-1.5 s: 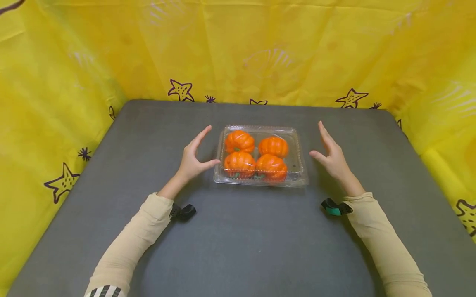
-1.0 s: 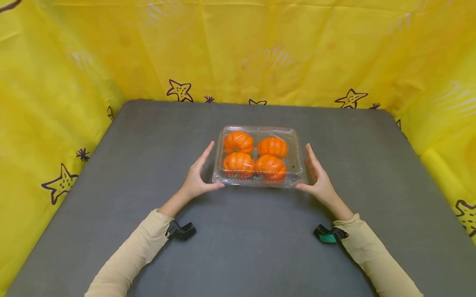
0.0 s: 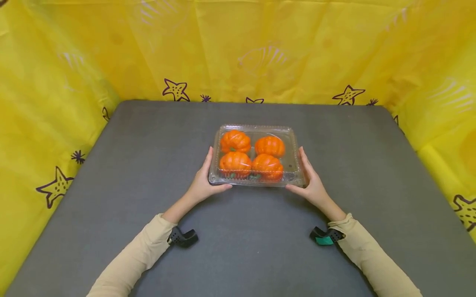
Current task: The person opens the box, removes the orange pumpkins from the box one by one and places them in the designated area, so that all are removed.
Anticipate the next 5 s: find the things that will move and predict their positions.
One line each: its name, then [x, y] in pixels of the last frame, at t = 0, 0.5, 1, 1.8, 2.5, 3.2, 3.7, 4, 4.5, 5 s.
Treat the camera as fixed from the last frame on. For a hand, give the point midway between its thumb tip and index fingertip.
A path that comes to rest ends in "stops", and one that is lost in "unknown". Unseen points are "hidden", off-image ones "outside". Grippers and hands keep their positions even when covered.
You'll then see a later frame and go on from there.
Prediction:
clear plastic clamshell box: [257, 156] [256, 156] [257, 156] [257, 157] [257, 157] [258, 157] [259, 155] [260, 154] [259, 151] [260, 144]
right hand: [291, 169] [292, 169] [291, 170] [291, 171] [293, 172] [293, 171] [295, 170] [299, 162] [302, 152] [302, 130]

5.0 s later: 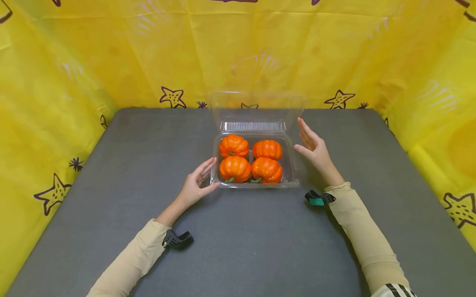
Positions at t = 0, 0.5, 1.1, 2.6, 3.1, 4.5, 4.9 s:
right hand: [295, 132] [293, 120] [286, 124] [292, 124] [291, 129] [268, 172] [270, 173]

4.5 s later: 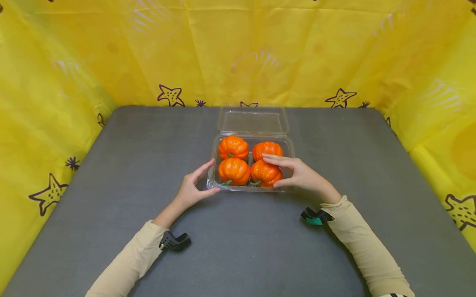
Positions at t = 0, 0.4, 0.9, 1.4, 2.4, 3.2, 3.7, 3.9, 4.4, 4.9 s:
small orange pumpkin: [266, 173] [268, 173] [269, 173] [270, 173] [272, 170] [272, 164] [279, 156] [282, 153] [294, 146] [307, 141]
right hand: [267, 174] [269, 175] [270, 176] [272, 175] [280, 168] [281, 163] [287, 155] [291, 154] [304, 147] [317, 142]

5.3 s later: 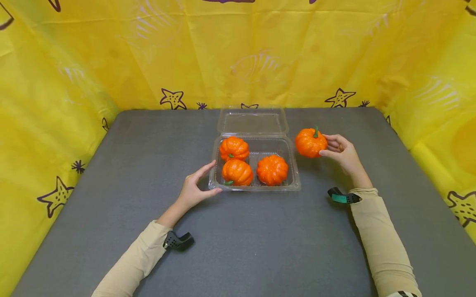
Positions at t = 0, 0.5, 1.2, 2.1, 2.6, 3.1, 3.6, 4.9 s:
right hand: [321, 144] [321, 149] [320, 152] [320, 150] [324, 144] [329, 134] [321, 136] [275, 180]

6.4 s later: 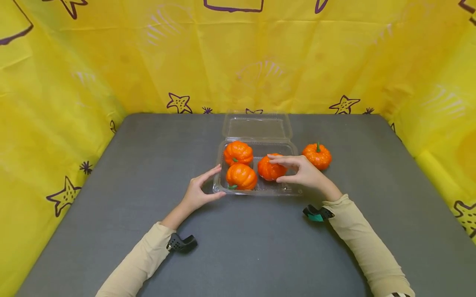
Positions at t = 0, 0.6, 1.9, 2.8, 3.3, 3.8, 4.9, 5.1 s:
small orange pumpkin: [272, 167] [272, 164] [272, 164] [270, 163] [270, 163] [271, 163] [275, 157] [276, 157]
right hand: [272, 173] [270, 168] [274, 159] [270, 165] [271, 164] [274, 163] [281, 154] [282, 154]

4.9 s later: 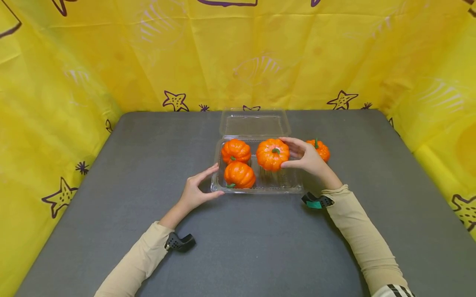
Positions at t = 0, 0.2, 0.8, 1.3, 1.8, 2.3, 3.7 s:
small orange pumpkin: [273, 154] [274, 154] [281, 155] [294, 156] [302, 151] [313, 149] [343, 143]
right hand: [279, 151] [280, 151] [286, 153] [299, 154] [307, 150] [319, 147] [351, 141]

